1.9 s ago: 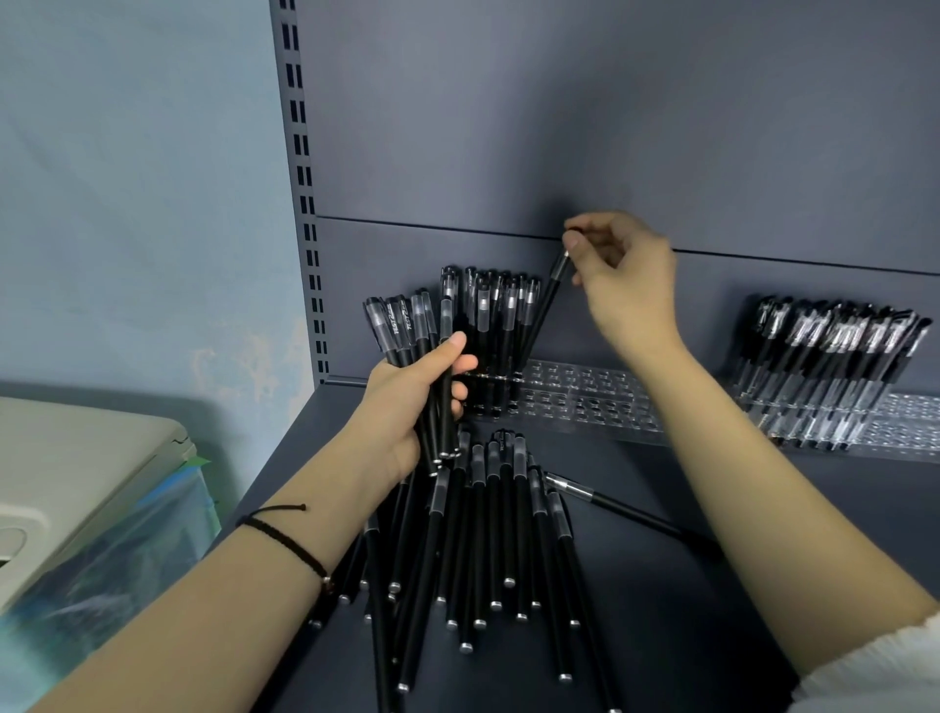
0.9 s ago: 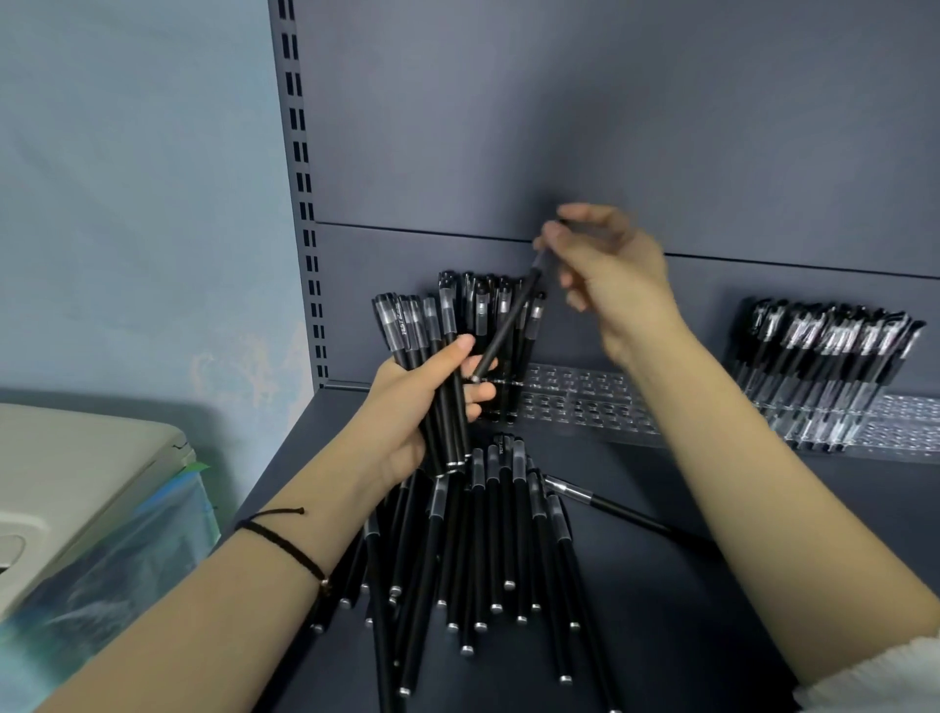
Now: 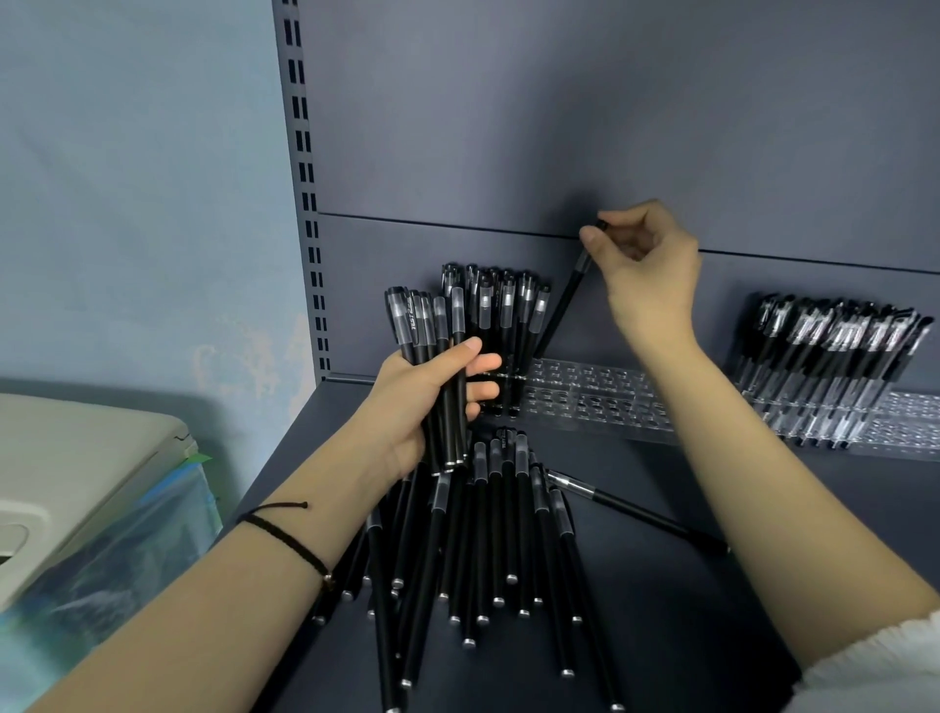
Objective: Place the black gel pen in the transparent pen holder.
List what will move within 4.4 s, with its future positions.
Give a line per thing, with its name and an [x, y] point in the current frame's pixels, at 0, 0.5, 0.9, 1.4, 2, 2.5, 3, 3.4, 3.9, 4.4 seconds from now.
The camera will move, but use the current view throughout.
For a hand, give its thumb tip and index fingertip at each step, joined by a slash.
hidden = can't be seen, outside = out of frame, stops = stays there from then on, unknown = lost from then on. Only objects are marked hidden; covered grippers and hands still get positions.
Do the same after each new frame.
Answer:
bundle of black gel pens: [436, 376] [438, 379] [444, 373] [445, 382] [445, 391] [437, 387] [433, 396] stops
black gel pen: [567, 295] [543, 333] hidden hidden hidden hidden hidden hidden hidden hidden
black gel pen: hidden [475, 369] [493, 347] [563, 305] [541, 341] hidden hidden hidden hidden hidden
black gel pen: hidden hidden hidden hidden [466, 381] [464, 363] [562, 271] [561, 303] [550, 303] [540, 347]
left hand: [483, 339]/[484, 348] [491, 341]/[494, 345] [491, 329]/[502, 332] [475, 324]/[484, 345] [493, 342]/[478, 363] [486, 325]/[494, 341] [453, 319]/[475, 340] [471, 337]/[464, 360] [465, 356]/[446, 366] [479, 340]/[482, 350]
right hand: [587, 229]/[600, 224] [589, 219]/[554, 255] [488, 277]/[481, 264] [569, 241]/[604, 229] [563, 236]/[555, 285] [484, 282]/[496, 275] [599, 199]/[607, 185] [567, 237]/[578, 217] [545, 249]/[558, 229] [547, 273]/[548, 278]

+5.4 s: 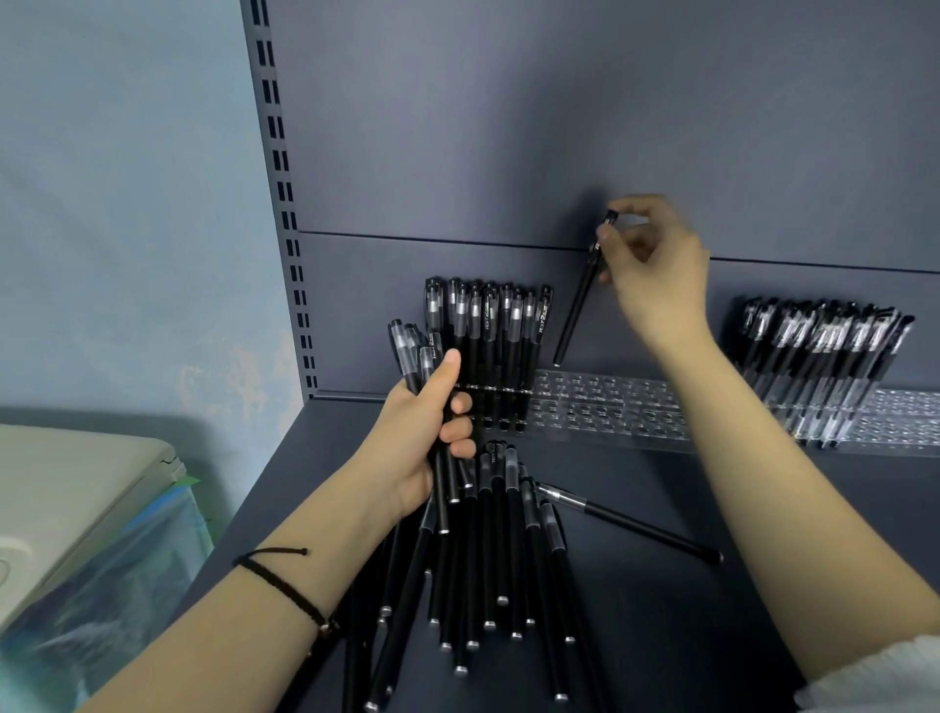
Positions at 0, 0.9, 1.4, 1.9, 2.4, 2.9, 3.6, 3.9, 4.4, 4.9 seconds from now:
black gel pen: [583, 290] [545, 343] hidden hidden hidden hidden hidden hidden hidden hidden
black gel pen: hidden [467, 406] [477, 380] [561, 314] [559, 319] [545, 353] [545, 353] hidden hidden hidden
black gel pen: hidden hidden hidden hidden hidden [470, 407] [529, 317] [564, 316] [566, 323] [548, 360]
left hand: [464, 348]/[458, 374] [486, 350]/[502, 370] [481, 345]/[503, 368] [469, 365]/[478, 375] [475, 364]/[489, 376] [483, 354]/[495, 380] [470, 349]/[492, 366] [456, 352]/[463, 373] [462, 349]/[481, 364] [474, 360]/[488, 376]
right hand: [605, 224]/[610, 209] [555, 230]/[536, 263] [490, 292]/[487, 285] [570, 237]/[591, 238] [560, 245]/[580, 250] [533, 245]/[536, 278] [562, 233]/[579, 225] [573, 239]/[591, 235] [566, 256]/[588, 249] [534, 258]/[538, 284]

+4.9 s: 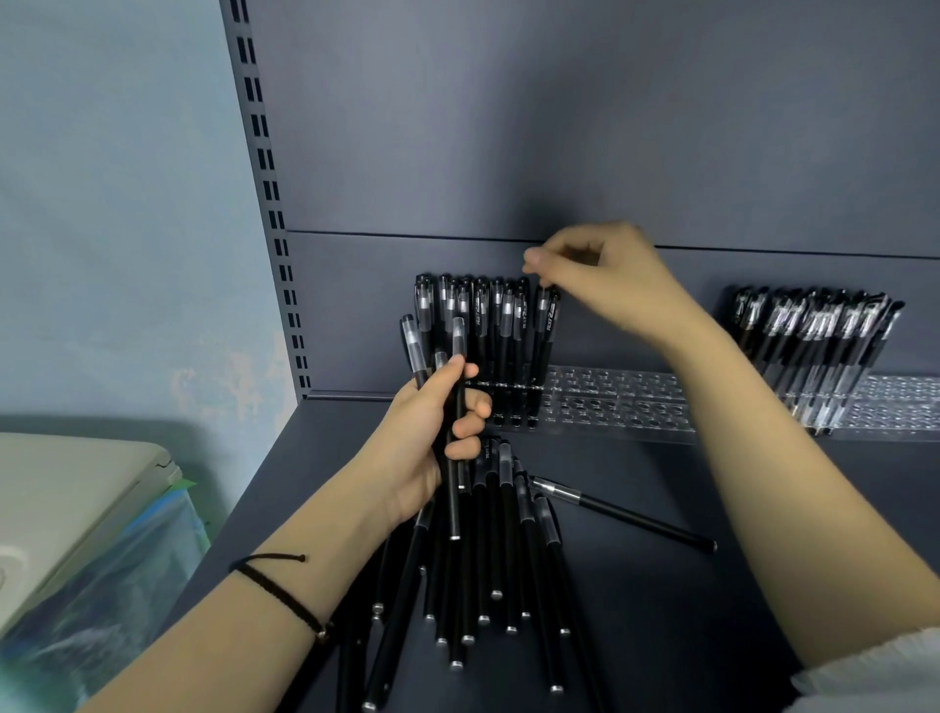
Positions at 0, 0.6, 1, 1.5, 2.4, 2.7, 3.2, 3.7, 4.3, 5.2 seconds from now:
black gel pen: [460, 400] [478, 376] [579, 280] [572, 298] [560, 338] [560, 338] [560, 338] hidden hidden hidden
black gel pen: hidden hidden [463, 429] [456, 428] [468, 415] [476, 404] [582, 289] [556, 349] [549, 364] hidden
black gel pen: hidden hidden hidden hidden [441, 404] [439, 397] [444, 413] [453, 417] [462, 400] [566, 313]
left hand: [465, 356]/[480, 371] [479, 344]/[503, 341] [468, 344]/[493, 348] [473, 359]/[476, 375] [478, 353]/[504, 371] [484, 346]/[520, 352] [435, 336]/[490, 383] [477, 362]/[487, 378] [470, 348]/[494, 375] [508, 432]/[497, 421]
right hand: [523, 252]/[527, 278] [482, 300]/[471, 286] [578, 208]/[577, 195] [589, 239]/[590, 224] [555, 229]/[544, 235] [473, 315]/[471, 320] [605, 212]/[601, 209] [553, 297]/[568, 294] [475, 314]/[474, 315] [571, 240]/[577, 233]

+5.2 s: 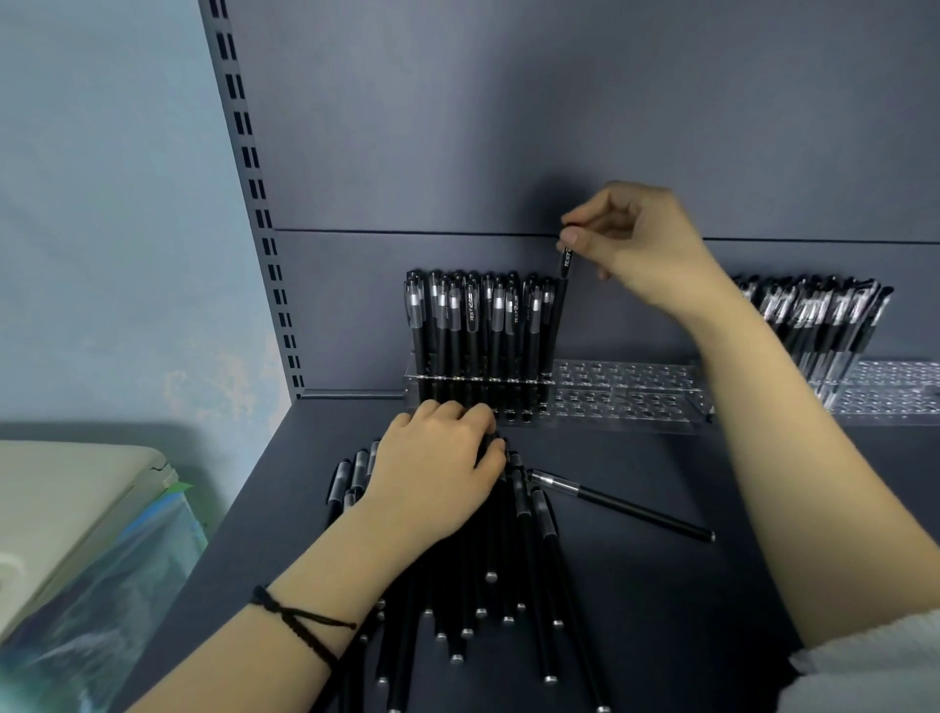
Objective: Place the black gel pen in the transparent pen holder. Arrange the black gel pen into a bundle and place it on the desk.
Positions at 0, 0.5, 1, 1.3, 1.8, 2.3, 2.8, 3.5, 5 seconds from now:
black gel pen: [558, 306] [550, 348] stops
black gel pen: [621, 506] [621, 506] [621, 506] [628, 506] [568, 463] [450, 431] [492, 424] [559, 428] hidden
small bunch of black gel pens: hidden hidden hidden hidden [564, 591] [559, 571] [649, 495] [640, 456] [609, 410]
left hand: [502, 427]/[492, 416] [502, 427]/[492, 416] [529, 448]/[503, 430] [552, 434]/[529, 426] [545, 381]/[559, 409] [426, 360]/[464, 376] [498, 365]/[530, 374] [556, 370]/[595, 373] [519, 372]/[547, 379]
right hand: [561, 233]/[567, 226] [553, 301]/[557, 292] [591, 439]/[599, 435] [610, 518]/[624, 508] [570, 465]/[572, 468] [523, 543]/[558, 503] [604, 503]/[637, 479] [592, 425]/[581, 428] [586, 415]/[577, 360]

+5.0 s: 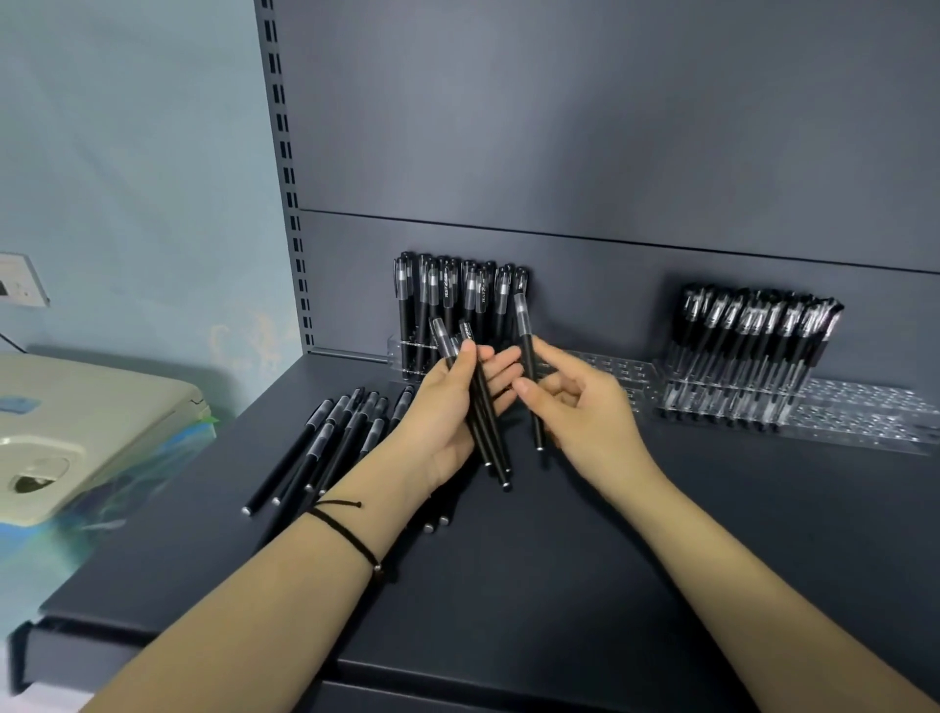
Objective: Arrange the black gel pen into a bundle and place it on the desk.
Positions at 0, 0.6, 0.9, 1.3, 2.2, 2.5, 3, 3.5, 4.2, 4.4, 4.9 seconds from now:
bundle of black gel pens: [476, 403] [402, 332] [378, 371] [377, 380] [401, 396] [436, 406] [438, 403] [366, 374] [375, 392] [378, 392] [398, 397]
small bunch of black gel pens: hidden hidden [452, 474] [509, 464] [520, 411] [484, 416] [482, 419] hidden hidden hidden hidden
small bunch of black gel pens: hidden hidden hidden hidden hidden hidden hidden [438, 465] [514, 461] [515, 462] [485, 389]
left hand: [471, 340]/[497, 350] [405, 272]/[426, 271] [384, 308]/[410, 317] [407, 324]/[421, 331] [421, 343]/[446, 348] [455, 352]/[483, 357] [457, 350]/[483, 348] [379, 309]/[398, 317] [404, 327]/[414, 341] [418, 335]/[424, 344] [417, 343]/[433, 345]
right hand: [518, 380]/[517, 333] [465, 387]/[462, 414] [426, 465]/[478, 449] [483, 467]/[494, 423] [498, 385]/[500, 383] [464, 390]/[455, 382] [458, 388]/[467, 380] [420, 448]/[452, 438] [486, 463]/[504, 440] [485, 466]/[504, 448] [473, 382]/[466, 376]

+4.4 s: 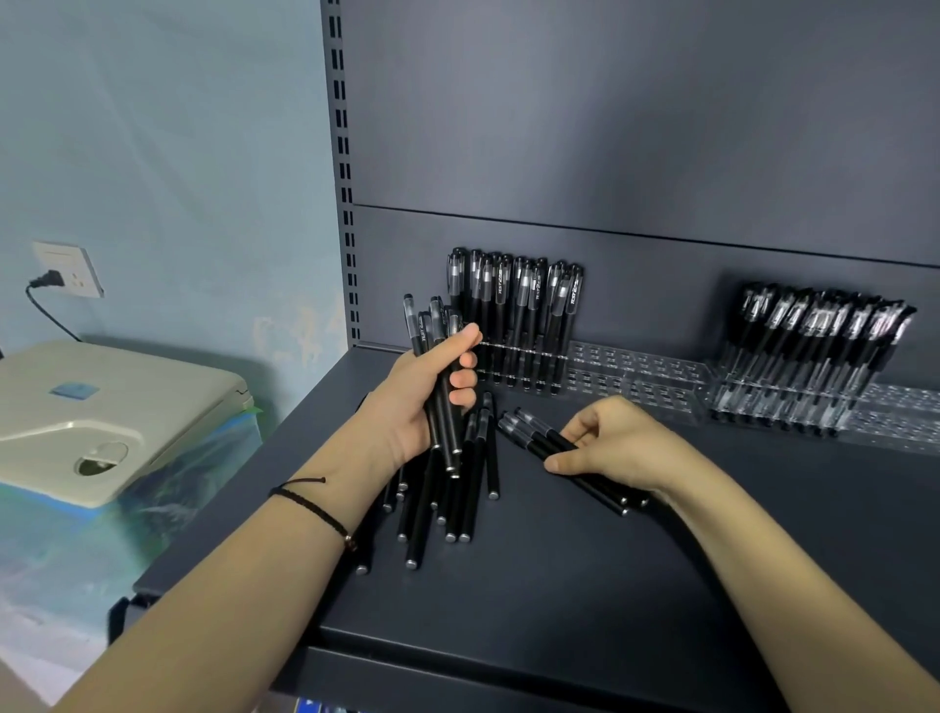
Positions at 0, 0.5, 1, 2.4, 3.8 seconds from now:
bundle of black gel pens: [439, 387] [455, 392] [483, 404] [433, 377] [466, 409]
small bunch of black gel pens: [570, 460] [547, 386] [525, 402] hidden hidden
small bunch of black gel pens: hidden hidden hidden [507, 451] [532, 381]
left hand: [481, 331]/[484, 340] [475, 338]/[491, 341] [503, 341]/[530, 352] [443, 303]/[441, 329] [485, 347]/[500, 345]
right hand: [540, 463]/[557, 446] [535, 379]/[528, 372] [514, 394]/[495, 396] [499, 399]/[504, 427] [526, 391]/[542, 369]

